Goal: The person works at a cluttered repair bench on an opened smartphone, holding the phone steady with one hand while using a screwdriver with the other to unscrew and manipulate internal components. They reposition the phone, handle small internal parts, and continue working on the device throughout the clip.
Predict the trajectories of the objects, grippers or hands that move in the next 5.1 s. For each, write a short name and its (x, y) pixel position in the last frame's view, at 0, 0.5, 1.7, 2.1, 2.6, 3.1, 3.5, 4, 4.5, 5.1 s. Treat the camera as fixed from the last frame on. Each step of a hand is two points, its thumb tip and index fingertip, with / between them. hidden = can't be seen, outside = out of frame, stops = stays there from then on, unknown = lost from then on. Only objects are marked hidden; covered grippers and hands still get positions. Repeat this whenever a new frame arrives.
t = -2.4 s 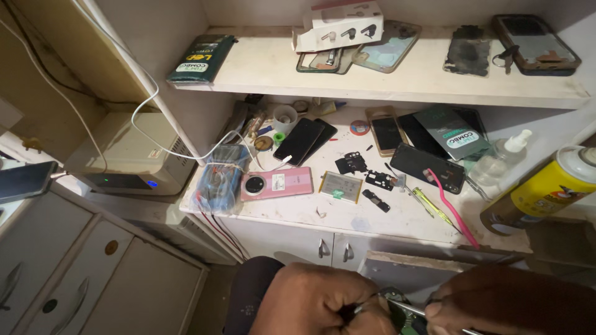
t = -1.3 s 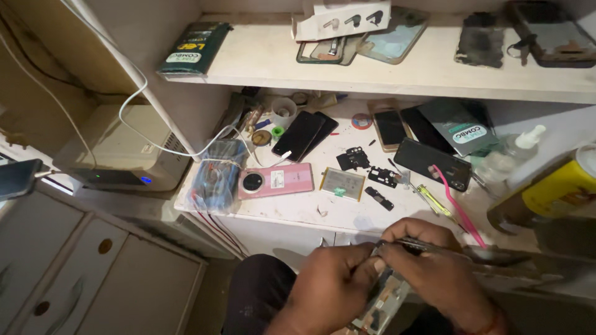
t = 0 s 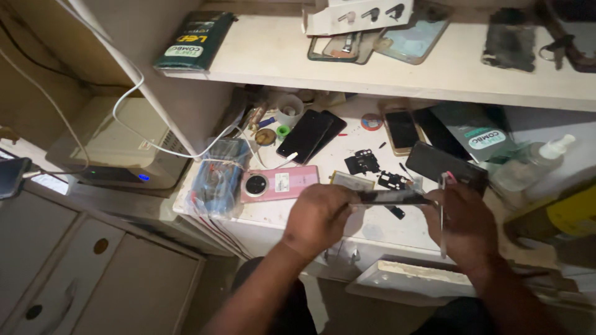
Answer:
opened smartphone: (389, 197) (379, 204) (355, 223) stops
metal tweezers: (442, 219) (436, 234) (398, 235) (400, 228) (396, 230) (394, 227) (429, 196) (451, 213) hidden hidden
small black speaker module: (396, 211) (396, 211) (396, 211) (396, 211) (396, 211) (396, 211) (396, 211) (396, 211) (392, 203) (401, 193)
left hand: (350, 210)/(352, 204) (343, 214)/(349, 215) (329, 206)/(330, 196) (329, 211)/(330, 196) (331, 212)/(328, 201) (339, 205)/(338, 195) (337, 214)/(338, 194) (345, 225)/(335, 195) stops
right hand: (424, 209)/(432, 197) (424, 221)/(426, 212) (385, 231)/(389, 217) (385, 225)/(389, 210) (384, 226)/(386, 214) (385, 221)/(385, 210) (436, 202)/(441, 200) (440, 212)/(457, 210) (403, 217)/(410, 211) (415, 213)/(415, 205)

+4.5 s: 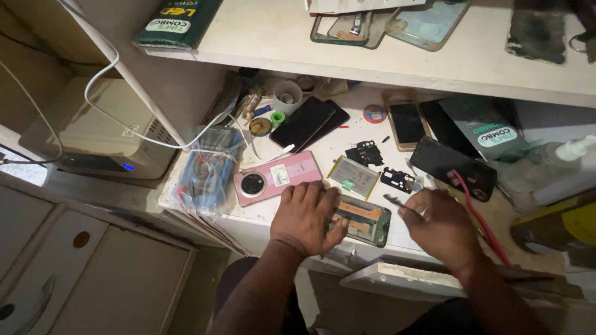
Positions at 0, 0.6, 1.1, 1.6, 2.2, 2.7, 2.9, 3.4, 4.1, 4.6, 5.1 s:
small black speaker module: (396, 202) (405, 192) (405, 202) (402, 199) (403, 197) (412, 202) (410, 200) (408, 206) (384, 222) stops
right hand: (403, 214)/(410, 209) (415, 211)/(415, 202) (422, 210)/(417, 201) (415, 216)/(414, 206) (418, 209)/(415, 202) (426, 208)/(421, 199) (426, 210)/(421, 200) (423, 222)/(421, 211) (393, 236)/(392, 230) (389, 235)/(388, 234) (398, 230)/(398, 219)

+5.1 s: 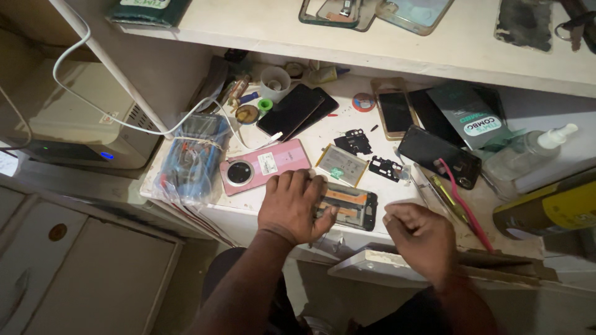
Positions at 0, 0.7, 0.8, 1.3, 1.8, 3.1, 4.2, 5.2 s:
small black speaker module: (371, 211) (371, 210) (371, 210) (369, 209) (370, 210) (369, 211) (363, 201) (363, 201)
left hand: (332, 209)/(320, 178) (331, 209)/(319, 178) (330, 209)/(318, 178) (331, 209)/(318, 179) (347, 235)/(363, 211) stops
right hand: (385, 218)/(385, 207) (372, 229)/(375, 194) (372, 230)/(373, 192) (372, 226)/(381, 205) (373, 226)/(369, 198) (382, 217)/(378, 208) (383, 233)/(382, 220) (387, 224)/(382, 219)

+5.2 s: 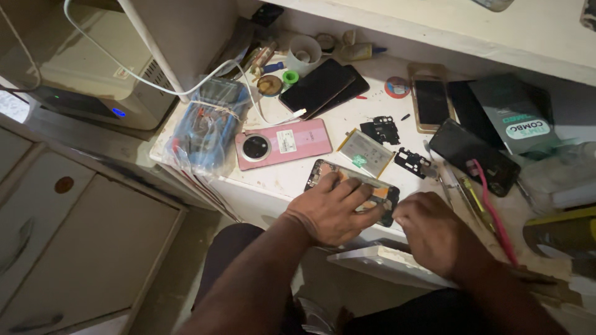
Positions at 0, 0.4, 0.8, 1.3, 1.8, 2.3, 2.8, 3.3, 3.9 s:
yellow-green screwdriver: (475, 202) (475, 202) (475, 202) (475, 202) (475, 202) (475, 202) (474, 186) (476, 184) (458, 192)
left hand: (361, 226)/(379, 208) (361, 224)/(378, 205) (362, 225)/(380, 206) (367, 224)/(381, 190) (367, 224)/(379, 190) (364, 226)/(379, 192) stops
right hand: (403, 222)/(399, 216) (402, 225)/(399, 218) (401, 230)/(397, 220) (402, 215)/(396, 208) (403, 216)/(399, 207) (479, 210)/(477, 211) (470, 207)/(472, 206) (469, 191)/(472, 166) (422, 197)/(472, 169)

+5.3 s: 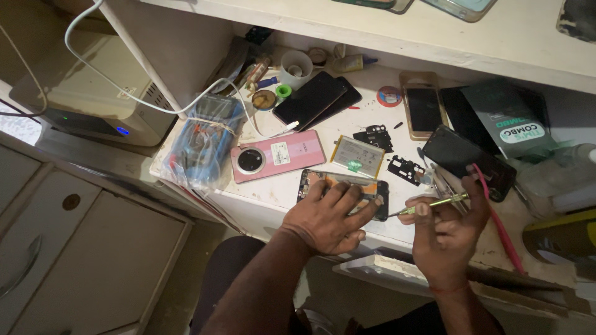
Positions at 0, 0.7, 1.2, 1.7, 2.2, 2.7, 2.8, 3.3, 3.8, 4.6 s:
yellow-green screwdriver: (433, 204) (415, 207) (410, 204) (408, 205) (404, 209) (406, 200) (403, 205) (400, 207) (411, 180) (409, 181)
right hand: (419, 204)/(463, 175) (403, 214)/(425, 184) (393, 210)/(411, 195) (392, 216)/(412, 196) (390, 217)/(396, 196) (393, 214)/(396, 187) (386, 210)/(395, 187) (398, 203)/(401, 186) (404, 184)/(414, 164) (406, 185)/(416, 164)

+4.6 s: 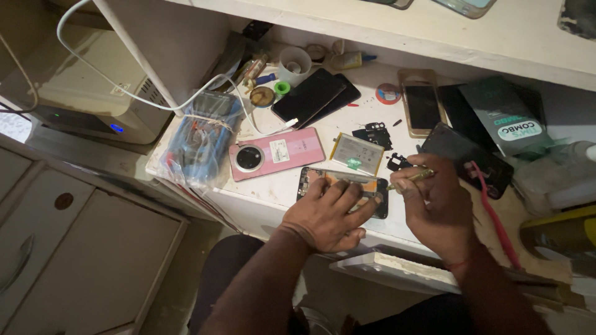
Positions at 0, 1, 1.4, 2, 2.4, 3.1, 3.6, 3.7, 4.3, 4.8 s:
yellow-green screwdriver: (413, 179) (398, 180) (397, 173) (392, 176) (398, 167) (402, 171) (401, 170) (396, 170) (398, 177) (402, 177)
right hand: (405, 183)/(415, 161) (389, 188)/(394, 157) (386, 175)/(399, 159) (382, 185)/(385, 153) (379, 173)/(396, 147) (392, 184)/(399, 159) (391, 181)/(402, 156) (386, 178)/(394, 153) (383, 178)/(394, 160) (382, 178)/(408, 168)

